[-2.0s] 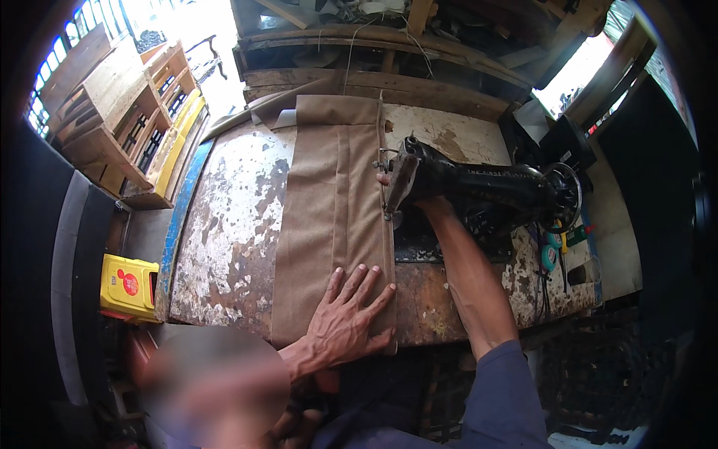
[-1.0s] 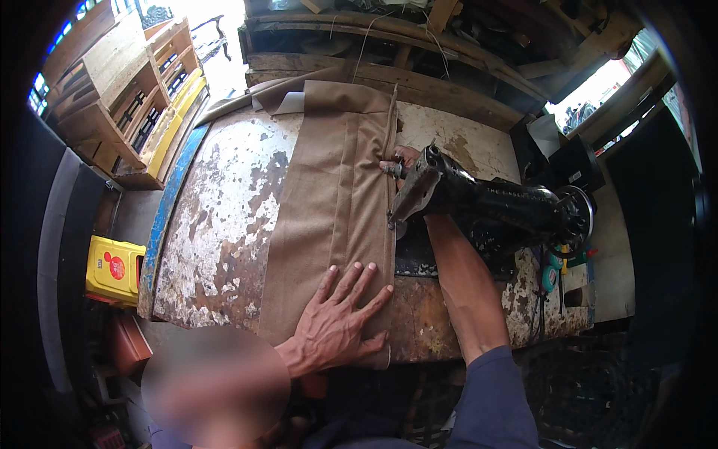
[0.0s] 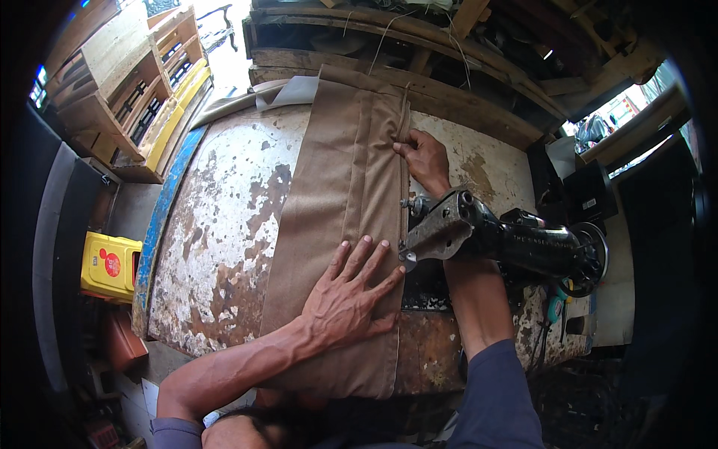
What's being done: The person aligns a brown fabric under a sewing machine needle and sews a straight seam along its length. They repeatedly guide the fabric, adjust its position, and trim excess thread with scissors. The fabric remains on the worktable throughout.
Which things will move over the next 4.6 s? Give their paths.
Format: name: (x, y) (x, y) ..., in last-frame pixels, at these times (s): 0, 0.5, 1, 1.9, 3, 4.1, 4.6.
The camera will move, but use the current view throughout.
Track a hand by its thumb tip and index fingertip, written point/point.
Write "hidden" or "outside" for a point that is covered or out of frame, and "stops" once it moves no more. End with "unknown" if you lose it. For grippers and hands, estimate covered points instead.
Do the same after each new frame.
long brown fabric panel: (341, 216) (342, 215) (345, 211) (338, 239) (342, 251) (334, 254) (345, 256)
left hand: (392, 317)/(403, 269) (397, 301)/(409, 270) (396, 287)/(408, 266) (352, 332)/(360, 305) (349, 376)/(370, 349) (355, 381)/(373, 350) (367, 375)/(385, 347)
right hand: (394, 146)/(402, 144) (395, 134)/(403, 134) (410, 145)/(419, 142) (350, 381)/(361, 372) (354, 411)/(369, 403) (355, 403)/(342, 404) (465, 351)/(486, 335)

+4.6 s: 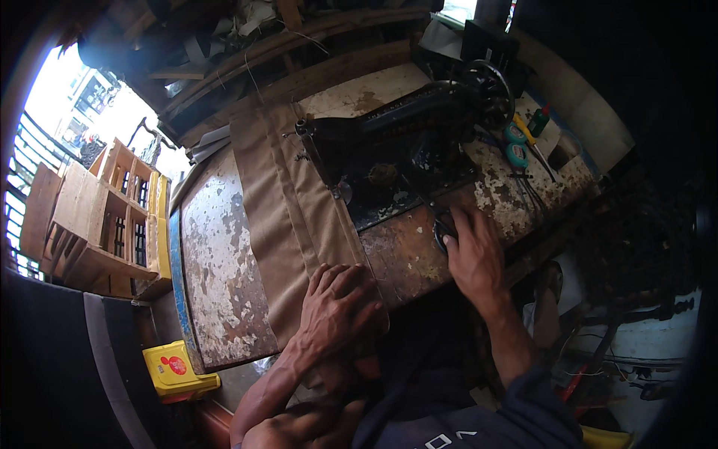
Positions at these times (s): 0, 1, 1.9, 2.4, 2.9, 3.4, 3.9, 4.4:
large black scissors: (442, 222) (444, 342) (436, 281) (482, 221) stops
left hand: (376, 307)/(373, 274) (391, 246)/(388, 236) (423, 305)/(434, 288) (374, 340)/(379, 321) (349, 320)/(351, 308) (347, 316)/(348, 305) (335, 301)/(338, 288) (346, 292)/(337, 264)
right hand: (450, 240)/(454, 214) (430, 358)/(443, 316) (424, 300)/(440, 265) (385, 334)/(404, 319) (367, 340)/(377, 325) (367, 348)/(366, 344) (385, 349)/(384, 349) (393, 346)/(391, 353)

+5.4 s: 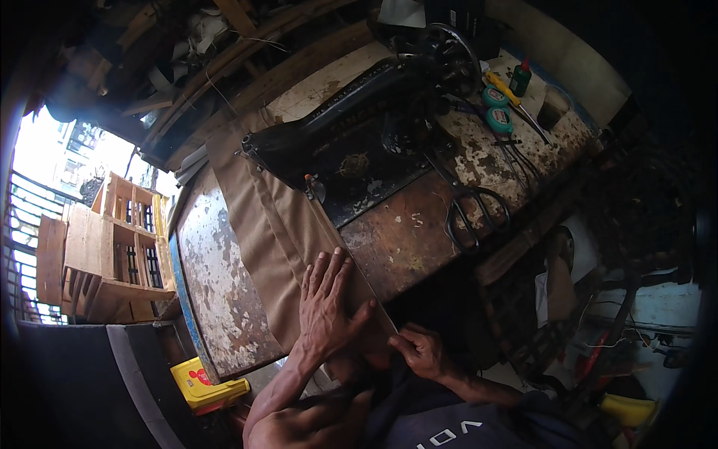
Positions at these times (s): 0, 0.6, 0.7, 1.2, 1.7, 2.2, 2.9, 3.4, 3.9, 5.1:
long brown fabric panel: (289, 236) (288, 236) (288, 237) (288, 237) (290, 237) (289, 224) (287, 225) (290, 220) (292, 214) (279, 211)
left hand: (367, 302)/(347, 258) (366, 303)/(344, 258) (366, 302)/(343, 259) (370, 303)/(345, 259) (384, 310)/(353, 262) (389, 309)/(360, 261) (389, 306)/(363, 259) (374, 283)/(349, 234) (361, 257)/(335, 209) (344, 219)/(339, 199)
right hand: (390, 340)/(393, 344) (388, 348)/(392, 349) (388, 349)/(391, 350) (392, 347)/(395, 346) (386, 309)/(387, 303) (308, 157)/(311, 147) (294, 153)/(300, 151) (288, 148)/(298, 140) (279, 134)/(288, 127) (322, 146)/(327, 135)

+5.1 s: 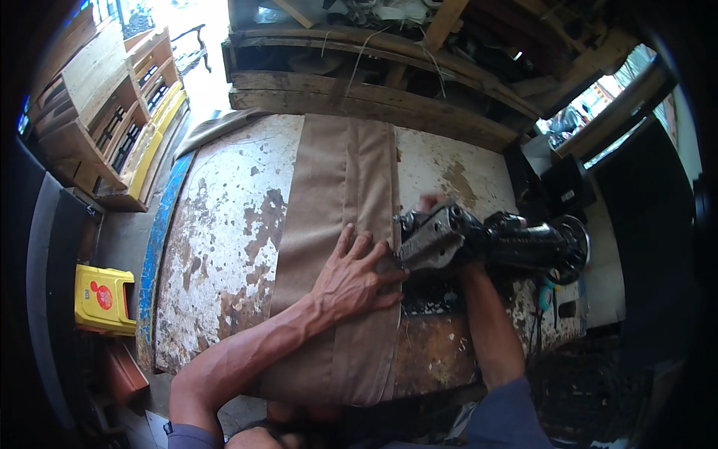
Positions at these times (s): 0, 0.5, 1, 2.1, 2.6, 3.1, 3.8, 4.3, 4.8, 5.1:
long brown fabric panel: (341, 245) (336, 274) (346, 286) (348, 293) (344, 288) (341, 287) (342, 285) (339, 284) (344, 287) (334, 281)
left hand: (398, 298)/(402, 276) (372, 333)/(381, 304) (364, 339)/(369, 314) (371, 364)/(381, 335) (379, 376)/(386, 338) (376, 379)/(386, 336) (373, 380)/(377, 332) unknown
right hand: (413, 211)/(420, 202) (338, 402)/(340, 392) outside (368, 440)/(360, 435) (369, 434)/(359, 435) (367, 433)/(359, 433) (362, 434)/(356, 432) (364, 436)/(357, 433) (362, 435)/(357, 432) (359, 415)/(354, 411)

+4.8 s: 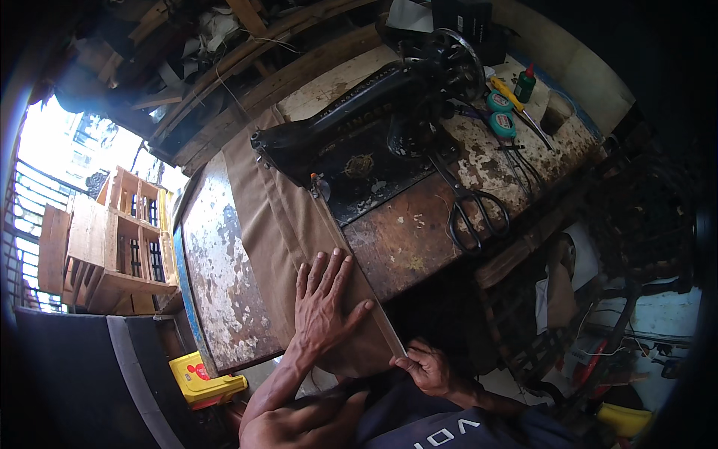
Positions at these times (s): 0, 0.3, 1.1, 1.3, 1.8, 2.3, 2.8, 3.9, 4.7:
long brown fabric panel: (292, 236) (293, 237) (288, 225) (293, 222) (294, 223) (296, 220) (293, 215) (290, 211) (287, 225)
left hand: (369, 304)/(346, 257) (374, 306)/(352, 258) (388, 308)/(363, 260) (392, 308)/(369, 260) (387, 306)/(366, 255) (374, 281)/(353, 233) (360, 252)/(340, 207) (346, 222)/(343, 198) (356, 256)/(341, 228)
right hand: (395, 362)/(391, 361) (397, 344)/(393, 343) (302, 162)/(296, 144) (305, 151)/(307, 147) (301, 153)/(307, 153) (298, 145)/(304, 139) (289, 130)/(296, 124) (315, 136)/(320, 123) (379, 284)/(387, 278)

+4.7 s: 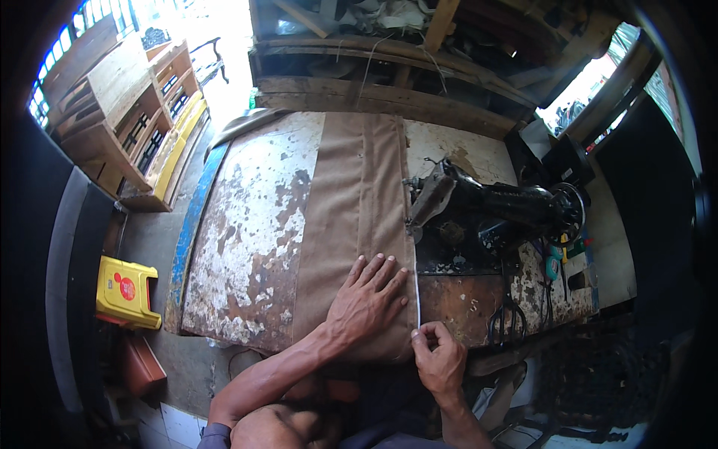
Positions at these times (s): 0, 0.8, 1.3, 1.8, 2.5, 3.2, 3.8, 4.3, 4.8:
long brown fabric panel: (357, 233) (358, 241) (359, 249) (362, 245) (364, 250) (363, 250) (358, 245) (363, 254) (361, 247)
left hand: (404, 301)/(405, 269) (398, 297)/(399, 271) (396, 294)/(398, 269) (390, 300)/(394, 274) (382, 327)/(389, 295) (385, 337)/(391, 296) (382, 335)/(388, 296) (380, 333)/(387, 295) (380, 329)/(390, 292)
right hand: (413, 335)/(420, 333) (368, 368)/(377, 353) (376, 381)/(374, 379) (387, 359)/(393, 350) (400, 372)/(402, 375) (412, 362)/(411, 364) (377, 371)/(377, 369) (397, 390)/(398, 390) (382, 392)/(374, 397)

